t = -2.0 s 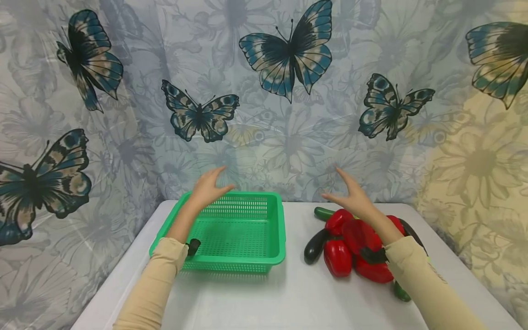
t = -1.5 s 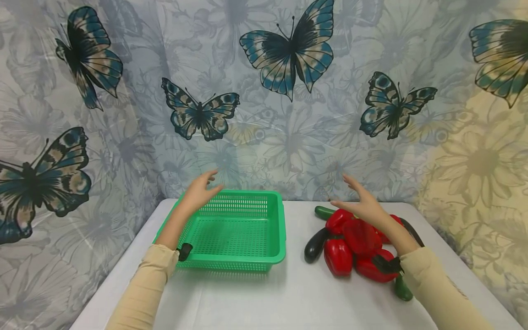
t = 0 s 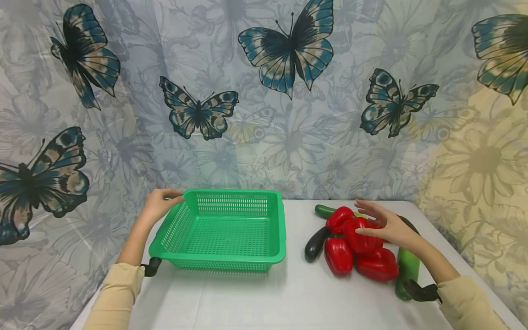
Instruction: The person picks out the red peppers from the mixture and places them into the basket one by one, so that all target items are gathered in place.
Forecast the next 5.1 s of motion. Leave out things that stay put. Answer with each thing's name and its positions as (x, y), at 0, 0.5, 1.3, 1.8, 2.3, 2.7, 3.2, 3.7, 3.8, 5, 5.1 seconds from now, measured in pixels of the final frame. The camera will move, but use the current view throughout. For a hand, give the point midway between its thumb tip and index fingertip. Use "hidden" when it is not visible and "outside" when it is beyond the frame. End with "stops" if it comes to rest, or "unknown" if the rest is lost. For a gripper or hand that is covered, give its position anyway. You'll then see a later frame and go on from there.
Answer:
small red bell pepper: (361, 236) (361, 236) (361, 236) (361, 236) (359, 233) (360, 230) (359, 228) (355, 225) (354, 225) (333, 217) (332, 217)
left hand: (189, 196) (176, 201) (167, 211) (167, 217) (168, 220) (169, 223) stops
right hand: (364, 216) (366, 226) (371, 232) (370, 233) (371, 232) (373, 230) (371, 227) (367, 225) (365, 224) (347, 216) (345, 215)

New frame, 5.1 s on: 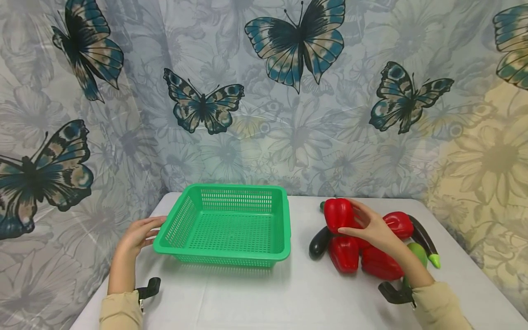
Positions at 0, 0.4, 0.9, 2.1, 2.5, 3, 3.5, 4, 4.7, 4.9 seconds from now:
small red bell pepper: (338, 215) (335, 212) (328, 211) (306, 203) (299, 202) (292, 201) (283, 200) (278, 201) (270, 203) (268, 205)
right hand: (352, 214) (348, 212) (342, 210) (318, 203) (310, 201) (302, 199) (293, 198) (286, 198) (278, 201) (276, 202)

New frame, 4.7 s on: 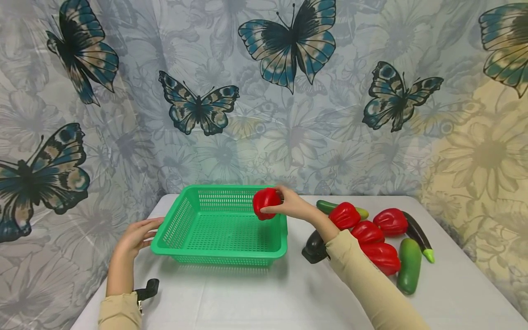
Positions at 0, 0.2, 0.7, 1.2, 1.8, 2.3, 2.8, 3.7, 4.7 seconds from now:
small red bell pepper: (266, 203) (265, 205) (261, 208) (258, 212) (257, 219) (258, 225) (257, 229) (257, 235) (259, 240)
right hand: (274, 200) (272, 201) (267, 207) (263, 209) (261, 219) (262, 225) (262, 229) (263, 234) (263, 239)

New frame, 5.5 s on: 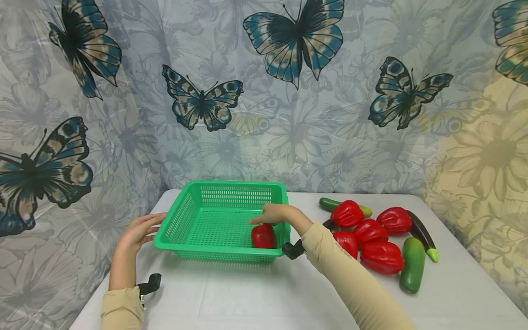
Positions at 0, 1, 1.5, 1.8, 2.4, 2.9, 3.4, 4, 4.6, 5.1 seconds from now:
right hand: (264, 225) (265, 215) (272, 212) (284, 208) (307, 207) (328, 209) (353, 211) (377, 220) (397, 231) (407, 240)

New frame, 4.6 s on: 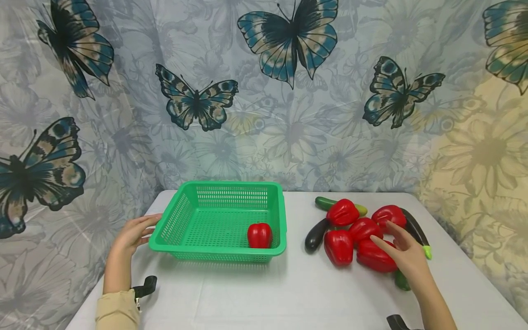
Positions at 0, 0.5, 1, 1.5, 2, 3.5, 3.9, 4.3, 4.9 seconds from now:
long red bell pepper: (377, 256) (377, 256) (379, 256) (375, 255) (375, 253) (378, 248) (380, 238) (375, 229) (355, 217)
right hand: (391, 229) (401, 238) (397, 242) (395, 246) (390, 245) (390, 243) (393, 233) (388, 225) (367, 215)

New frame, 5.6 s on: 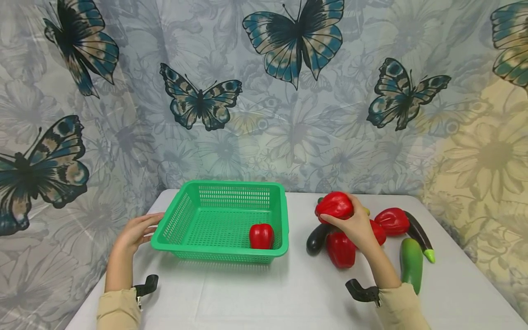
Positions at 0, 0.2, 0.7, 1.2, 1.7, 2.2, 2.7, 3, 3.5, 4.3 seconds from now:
long red bell pepper: (335, 207) (327, 203) (306, 197) (290, 194) (275, 193) (264, 193) (255, 195) (249, 197) (243, 202) (239, 213)
right hand: (344, 204) (336, 200) (314, 194) (296, 191) (280, 189) (270, 189) (259, 191) (254, 194) (247, 198) (243, 209)

